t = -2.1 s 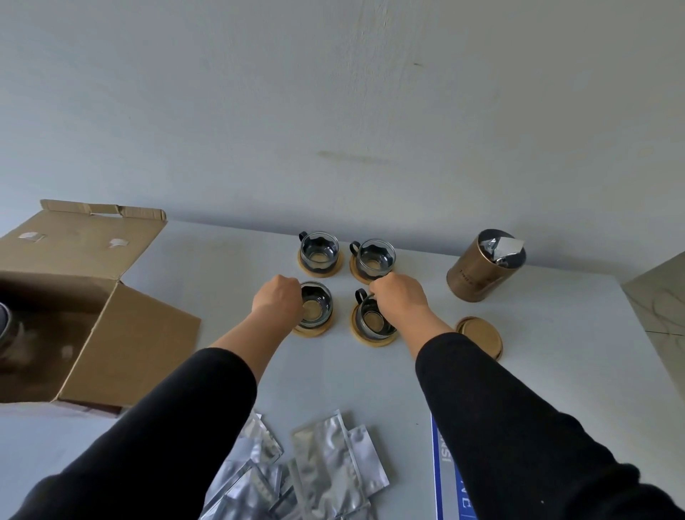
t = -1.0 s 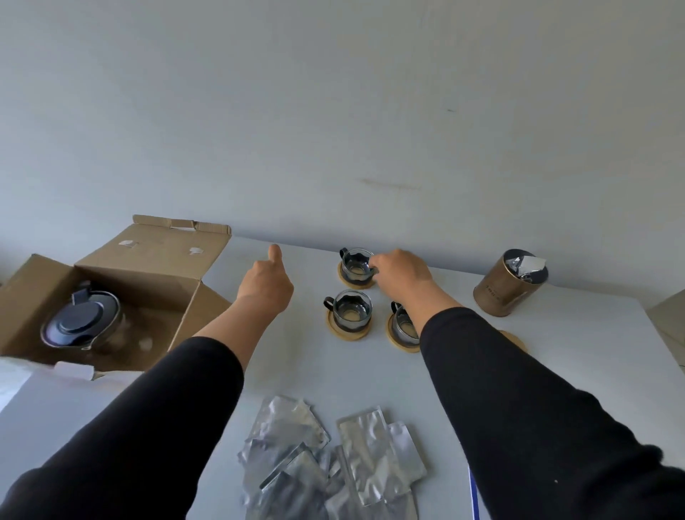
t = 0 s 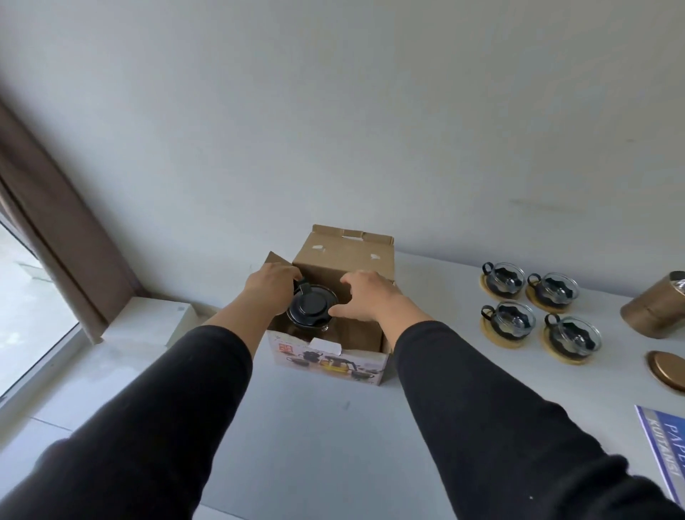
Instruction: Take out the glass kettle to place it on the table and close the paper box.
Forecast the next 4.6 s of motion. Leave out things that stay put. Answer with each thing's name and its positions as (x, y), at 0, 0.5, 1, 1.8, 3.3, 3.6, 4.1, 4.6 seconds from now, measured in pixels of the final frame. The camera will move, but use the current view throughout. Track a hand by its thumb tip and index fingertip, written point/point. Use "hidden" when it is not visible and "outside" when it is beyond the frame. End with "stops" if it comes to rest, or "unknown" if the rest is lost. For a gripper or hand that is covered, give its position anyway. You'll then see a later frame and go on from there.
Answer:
glass kettle with black lid: (310, 311) (308, 308) (313, 311) (365, 263) (455, 279) stops
left hand: (284, 282)/(300, 272) (292, 269)/(304, 270) (299, 276)/(313, 271) (354, 208)/(367, 206) (437, 245)/(443, 243) (437, 247)/(447, 237) (402, 231)/(417, 215) (277, 282)/(268, 243)
right hand: (329, 309)/(343, 281) (299, 331)/(329, 286) (298, 332)/(330, 286) (353, 279)/(384, 231) (453, 291)/(468, 259) (454, 292)/(474, 246) (448, 261)/(476, 234) (401, 336)/(417, 336)

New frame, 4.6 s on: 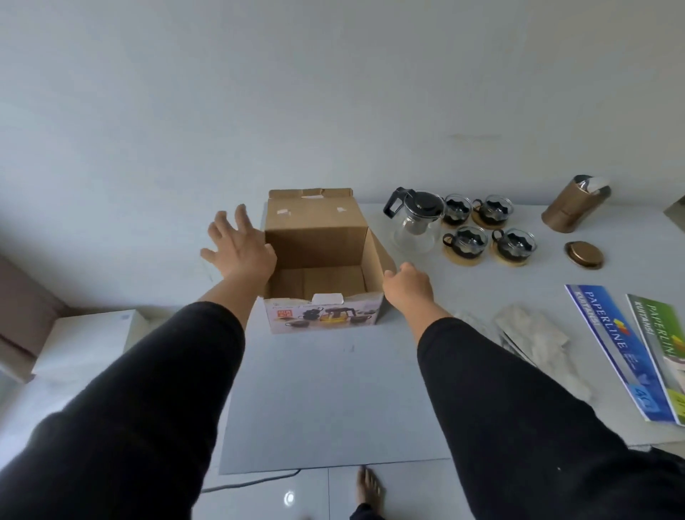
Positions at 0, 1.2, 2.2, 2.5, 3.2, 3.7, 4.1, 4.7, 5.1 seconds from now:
cardboard box with red lid: (319, 273) (314, 281) stops
left hand: (261, 248)/(241, 210) (263, 295)/(270, 262) (262, 203)/(263, 225) (250, 178)/(259, 204) (261, 248)/(262, 246) (261, 296)/(269, 273) (264, 293)/(267, 274) (266, 293)/(268, 273) (259, 284)/(267, 274)
right hand: (392, 271)/(403, 269) (363, 278)/(353, 270) (372, 219)/(367, 231) (375, 191)/(372, 210) (393, 247)/(375, 264) (370, 302)/(373, 278) (375, 302)/(381, 283) (389, 296)/(377, 287) (356, 297)/(362, 298)

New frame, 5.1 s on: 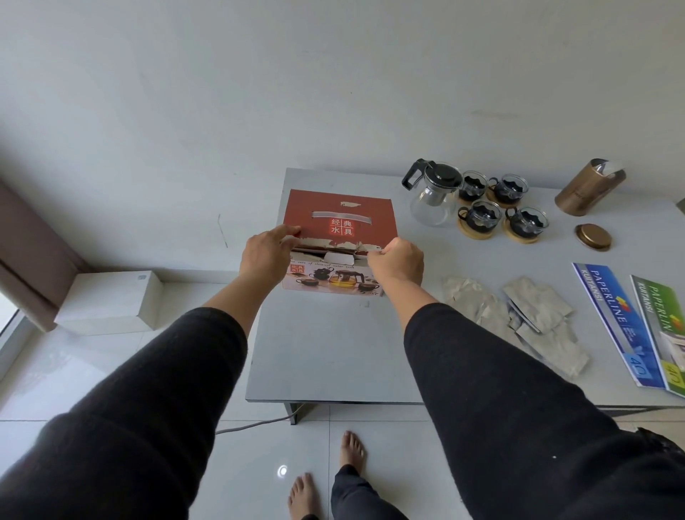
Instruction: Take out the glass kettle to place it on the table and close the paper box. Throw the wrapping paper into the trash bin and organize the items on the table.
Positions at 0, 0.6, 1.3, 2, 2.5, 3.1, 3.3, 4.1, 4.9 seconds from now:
cardboard box with red lid: (339, 240) (338, 239) (337, 238) (346, 185) (341, 175) stops
left hand: (290, 232)/(296, 226) (287, 236)/(294, 227) (290, 236)/(279, 230) (301, 175)/(304, 175) (302, 165)/(304, 167) (303, 165)/(288, 168) (305, 163)/(288, 167) (390, 183)/(373, 195) (507, 260)/(470, 262)
right hand: (378, 250)/(383, 253) (353, 259)/(355, 259) (361, 239)/(391, 225) (381, 182)/(389, 179) (375, 170)/(380, 169) (372, 169)/(395, 162) (380, 162)/(407, 156) (484, 197)/(512, 191) (582, 273)/(596, 270)

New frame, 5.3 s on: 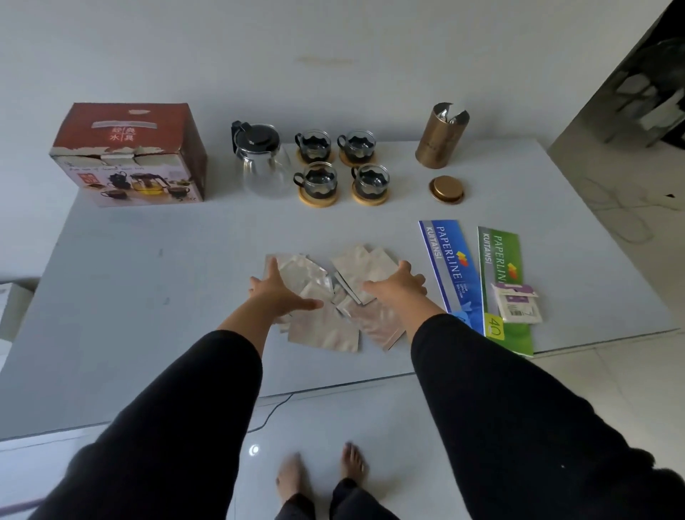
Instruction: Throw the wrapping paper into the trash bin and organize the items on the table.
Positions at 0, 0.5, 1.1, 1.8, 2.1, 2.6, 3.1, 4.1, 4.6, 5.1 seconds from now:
bunch of silver wrapping papers: (337, 298) (339, 293) (342, 293) (346, 295) (354, 281) (423, 282) (643, 407) (559, 438) (550, 437) (550, 437)
left hand: (322, 301)/(271, 257) (327, 316)/(287, 258) (333, 293)/(298, 262) (332, 288)/(320, 279) (340, 273)/(329, 265) (412, 266)/(393, 250) (635, 388)/(603, 351) (560, 407)/(542, 399) (558, 386)/(538, 382) (651, 392)/(612, 392)
right hand: (363, 281)/(403, 264) (359, 295)/(389, 254) (344, 290)/(362, 248) (350, 286)/(367, 251) (359, 273)/(376, 237) (434, 273)/(469, 233) (664, 406)/outside (575, 439)/(578, 437) (587, 424)/(578, 422) outside

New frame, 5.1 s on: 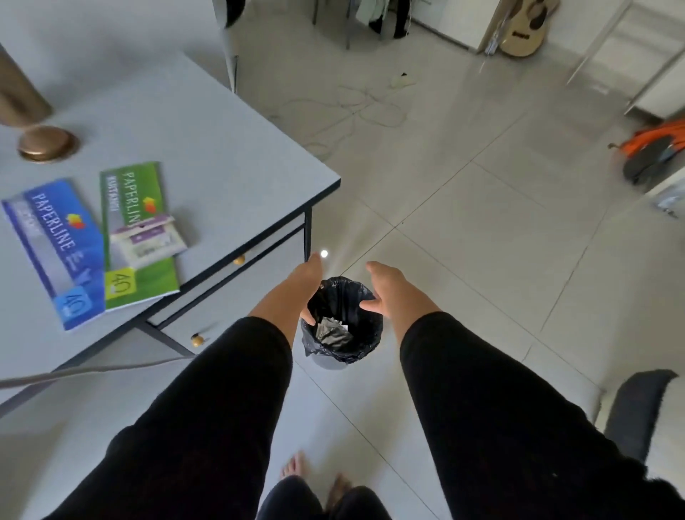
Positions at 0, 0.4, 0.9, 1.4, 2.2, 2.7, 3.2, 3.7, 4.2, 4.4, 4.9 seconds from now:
blue receipt booklet: (58, 251) (58, 251) (58, 251) (58, 251) (58, 251) (62, 248) (44, 264) (50, 264) (48, 249) (42, 254) (51, 262)
green receipt booklet: (137, 232) (137, 232) (137, 232) (137, 232) (86, 238) (91, 240) (95, 230) (97, 248) (79, 236) (90, 241) (90, 247)
small purple and white packet: (149, 241) (149, 241) (149, 241) (149, 241) (88, 253) (86, 246) (74, 231) (92, 249) (76, 234) (85, 239) (76, 242)
left hand: (315, 255)/(308, 273) (195, 195)/(205, 223) outside (6, 224)/(36, 256) (51, 258)/(43, 260) (69, 261)/(27, 257) (77, 261)/(71, 267) (40, 261)/(15, 269) (29, 243)/(25, 245) (27, 252)/(39, 250) (72, 240)/(40, 256)
right hand: (356, 285)/(370, 276) (295, 211)/(308, 214) (117, 222)/(115, 244) (108, 230)/(159, 226) (86, 261)/(110, 236) (98, 248)/(123, 241) (86, 227)/(107, 208) (97, 246)/(119, 236) (96, 236)/(83, 217) (85, 236)/(93, 216) (89, 236)/(104, 225)

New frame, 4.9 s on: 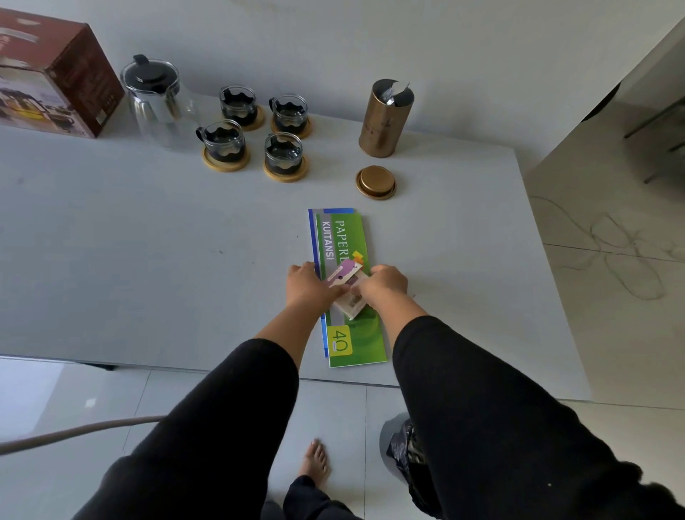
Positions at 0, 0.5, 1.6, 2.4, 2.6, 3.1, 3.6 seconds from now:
blue receipt booklet: (320, 279) (322, 278) (333, 252) (400, 234) (411, 214) (413, 183) (412, 181)
green receipt booklet: (349, 288) (345, 289) (355, 266) (422, 246) (433, 219) (435, 188) (435, 184)
small purple and white packet: (349, 287) (344, 287) (354, 264) (422, 248) (434, 223) (438, 191) (437, 189)
left hand: (348, 283)/(319, 270) (347, 301)/(319, 266) (346, 337)/(344, 252) (410, 304)/(422, 235) (423, 278)/(430, 211) (431, 242)/(435, 183) (433, 240)/(436, 182)
right hand: (357, 283)/(367, 276) (352, 289)/(366, 284) (360, 271)/(371, 269) (427, 253)/(431, 250) (440, 231)/(442, 226) (442, 198)/(442, 189) (444, 195)/(449, 190)

